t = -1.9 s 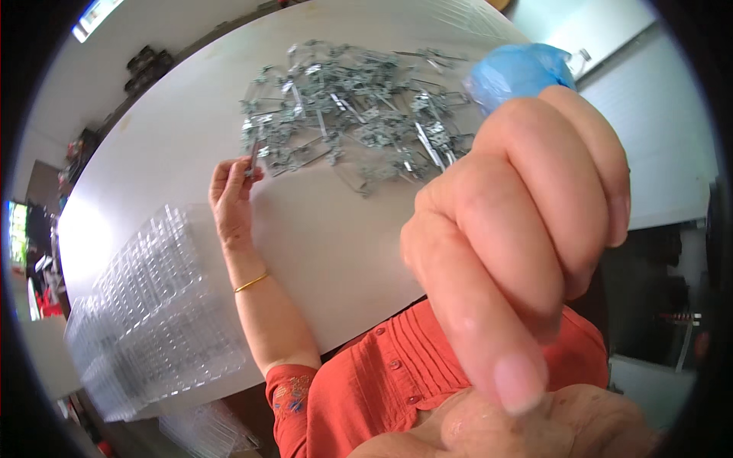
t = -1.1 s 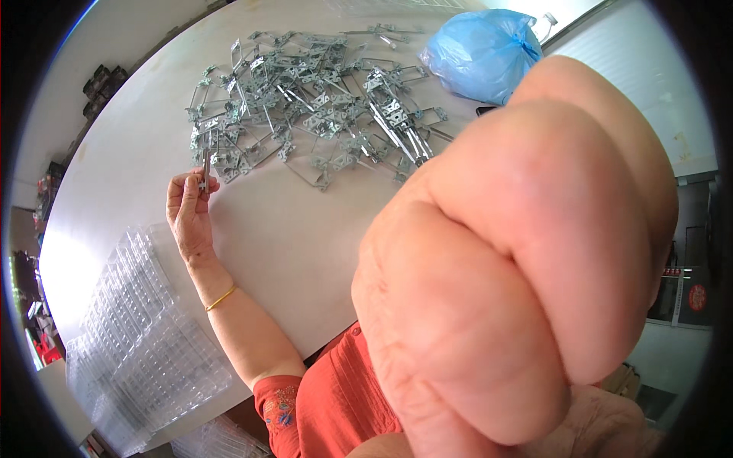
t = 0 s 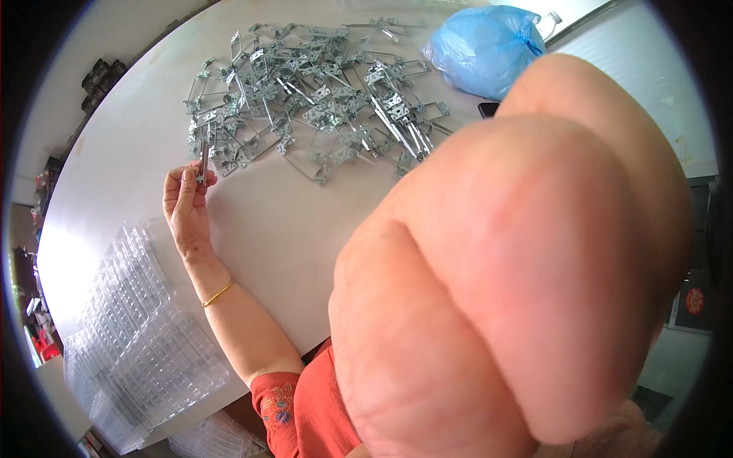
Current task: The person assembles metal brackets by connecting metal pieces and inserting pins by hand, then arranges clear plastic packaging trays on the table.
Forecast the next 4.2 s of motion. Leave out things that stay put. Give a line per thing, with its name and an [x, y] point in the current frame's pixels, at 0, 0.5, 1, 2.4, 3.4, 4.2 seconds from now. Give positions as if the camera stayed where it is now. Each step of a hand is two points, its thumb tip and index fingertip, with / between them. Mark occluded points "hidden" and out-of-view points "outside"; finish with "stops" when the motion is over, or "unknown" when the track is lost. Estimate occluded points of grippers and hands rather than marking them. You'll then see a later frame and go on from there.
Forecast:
metal bracket with rods: [204, 164] [216, 153] [146, 124] [99, 342] hidden hidden
left hand: [187, 173]/[195, 169] [197, 155]/[205, 152] [127, 148]/[134, 147] [98, 345]/[102, 350] [84, 353]/[82, 352] [169, 134]/[162, 134]
right hand: [630, 192]/[633, 251] [655, 224]/[639, 259] [580, 123]/[596, 141] [228, 216]/[229, 222] [218, 247]/[219, 247] [218, 296]/[218, 290]

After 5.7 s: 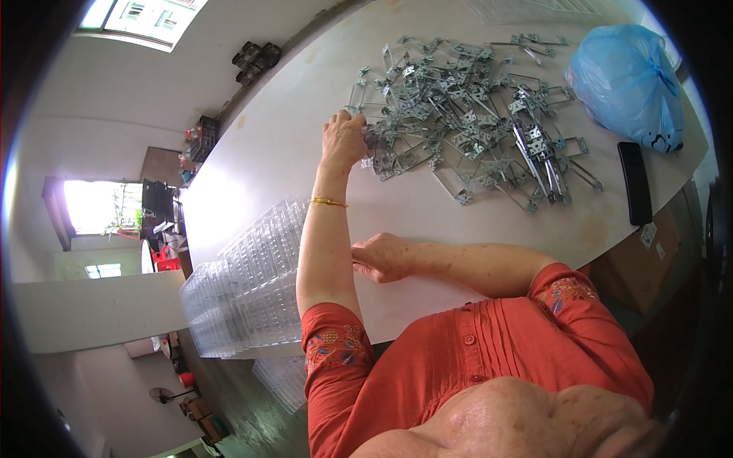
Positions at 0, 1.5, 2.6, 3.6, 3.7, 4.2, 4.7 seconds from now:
metal bracket with rods: [369, 143] [336, 192] [355, 184] [372, 195] stops
left hand: [358, 136]/[365, 121] [320, 204]/[338, 191] [341, 186]/[358, 180] [363, 192]/[380, 200] [365, 194]/[382, 202] [365, 196]/[383, 203] [365, 193]/[373, 186]

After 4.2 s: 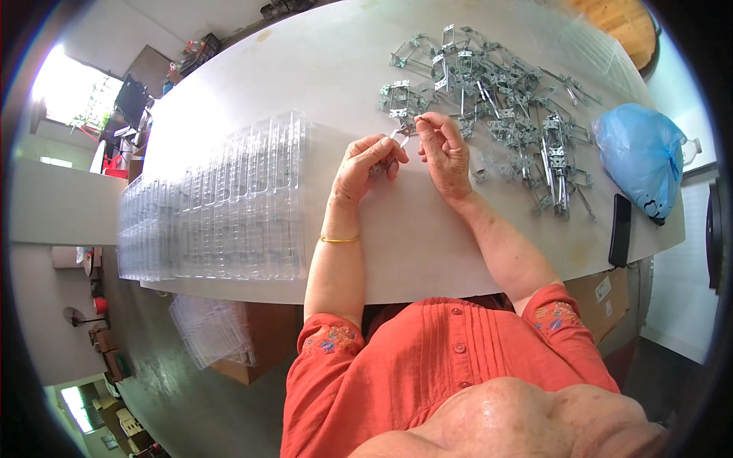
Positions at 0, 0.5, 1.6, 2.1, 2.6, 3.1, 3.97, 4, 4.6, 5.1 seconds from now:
metal bracket with rods: [393, 144] [387, 144] [392, 133] [396, 147] [407, 155] [374, 145] [393, 144] [396, 143] [412, 154] [381, 150]
left hand: [389, 138]/[400, 154] [386, 136]/[395, 135] [389, 141]/[390, 128] [401, 154]/[399, 138] [408, 163]/[407, 149] [370, 130]/[385, 128] [390, 146]/[395, 142] [393, 147]/[398, 142] [409, 158]/[415, 151] [381, 136]/[393, 136]
right hand: [420, 128]/[418, 123] [410, 135]/[410, 128] [410, 135]/[411, 125] [411, 133]/[403, 136] [425, 126]/[425, 127] [409, 135]/[409, 132] [415, 128]/[405, 130] [417, 127]/[406, 130] [427, 130]/[423, 139] [420, 128]/[419, 131]

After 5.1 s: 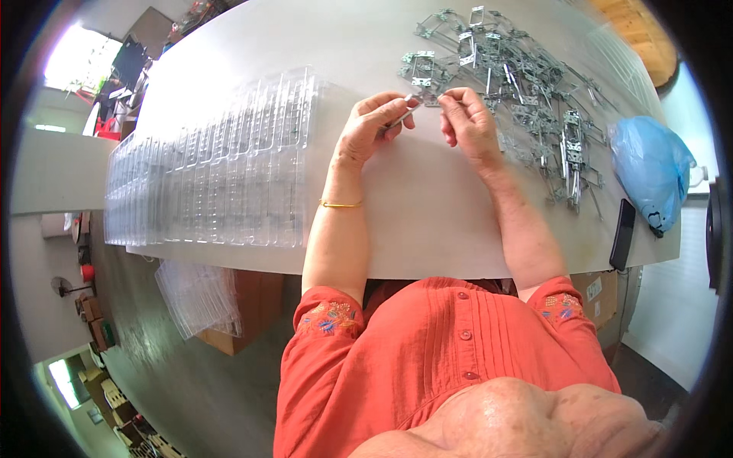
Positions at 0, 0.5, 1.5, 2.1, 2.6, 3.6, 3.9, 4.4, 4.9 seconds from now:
metal bracket with rods: [400, 117] [413, 109] [406, 111] [394, 95] [393, 110] [407, 102] [413, 103] [417, 106] [432, 117]
left hand: [402, 101]/[413, 104] [407, 105]/[415, 107] [399, 97]/[414, 102] [388, 98]/[398, 83] [391, 95]/[405, 100] [404, 107]/[408, 103] [410, 110]/[410, 107] [414, 113]/[414, 108] [425, 128]/[422, 119]
right hand: [444, 99]/[441, 102] [430, 109]/[429, 114] [431, 114]/[431, 109] [429, 107]/[421, 111] [430, 106]/[428, 108] [431, 106]/[430, 98] [436, 103]/[429, 100] [432, 105]/[423, 105] [443, 99]/[439, 100]

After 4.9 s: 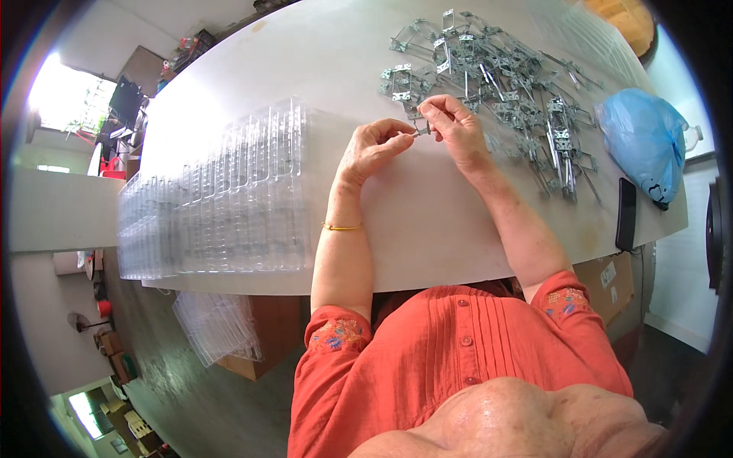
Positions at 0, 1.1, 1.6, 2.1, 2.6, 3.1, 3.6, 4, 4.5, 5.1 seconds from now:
metal bracket with rods: [417, 129] [384, 124] [401, 126] [422, 136] [381, 120] [397, 119] [395, 118] [388, 116] [410, 122] [393, 117]
left hand: [411, 141]/[409, 132] [380, 120]/[393, 120] [395, 130]/[402, 128] [413, 140]/[422, 139] [375, 115]/[391, 118] [390, 125]/[398, 122] [389, 124]/[394, 119] [383, 123]/[389, 118] [408, 129]/[406, 117] [408, 123]/[398, 111]
right hand: [424, 109]/[421, 112] [415, 118]/[409, 113] [419, 113]/[407, 121] [441, 99]/[436, 104] [413, 120]/[409, 122] [413, 120]/[410, 128] [411, 121]/[409, 129] [412, 123]/[410, 131] [426, 108]/[421, 111] [418, 119]/[418, 118]

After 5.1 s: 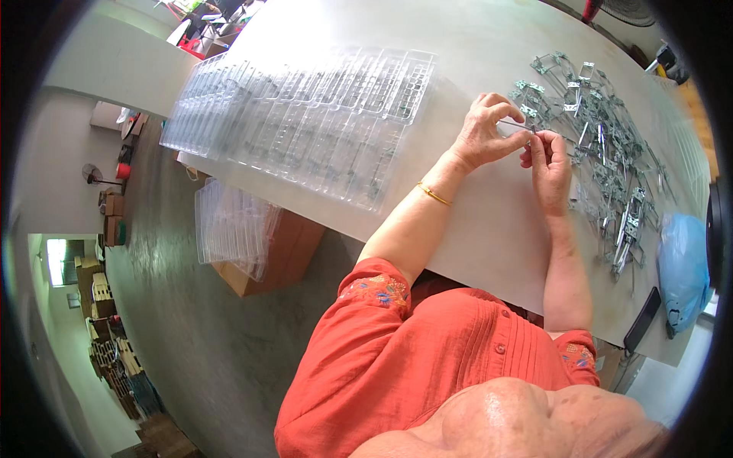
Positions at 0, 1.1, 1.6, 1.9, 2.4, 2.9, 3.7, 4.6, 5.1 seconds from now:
metal bracket with rods: [512, 124] [488, 113] [503, 115] [497, 93] [252, 100] [249, 122] hidden hidden hidden
left hand: [524, 136]/[520, 121] [470, 100]/[471, 98] [496, 120]/[487, 121] [492, 111]/[482, 110] [259, 117]/[255, 122] [260, 133]/[254, 134] [256, 131]/[251, 133] outside/[535, 414] outside/[554, 440]
right hand: [533, 138]/[532, 137] [524, 140]/[522, 142] [528, 138]/[525, 139] [530, 134]/[527, 135] [529, 137]/[526, 139] [532, 139]/[529, 141] [531, 139]/[529, 140] [526, 129]/[522, 132] [519, 122]/[516, 126]

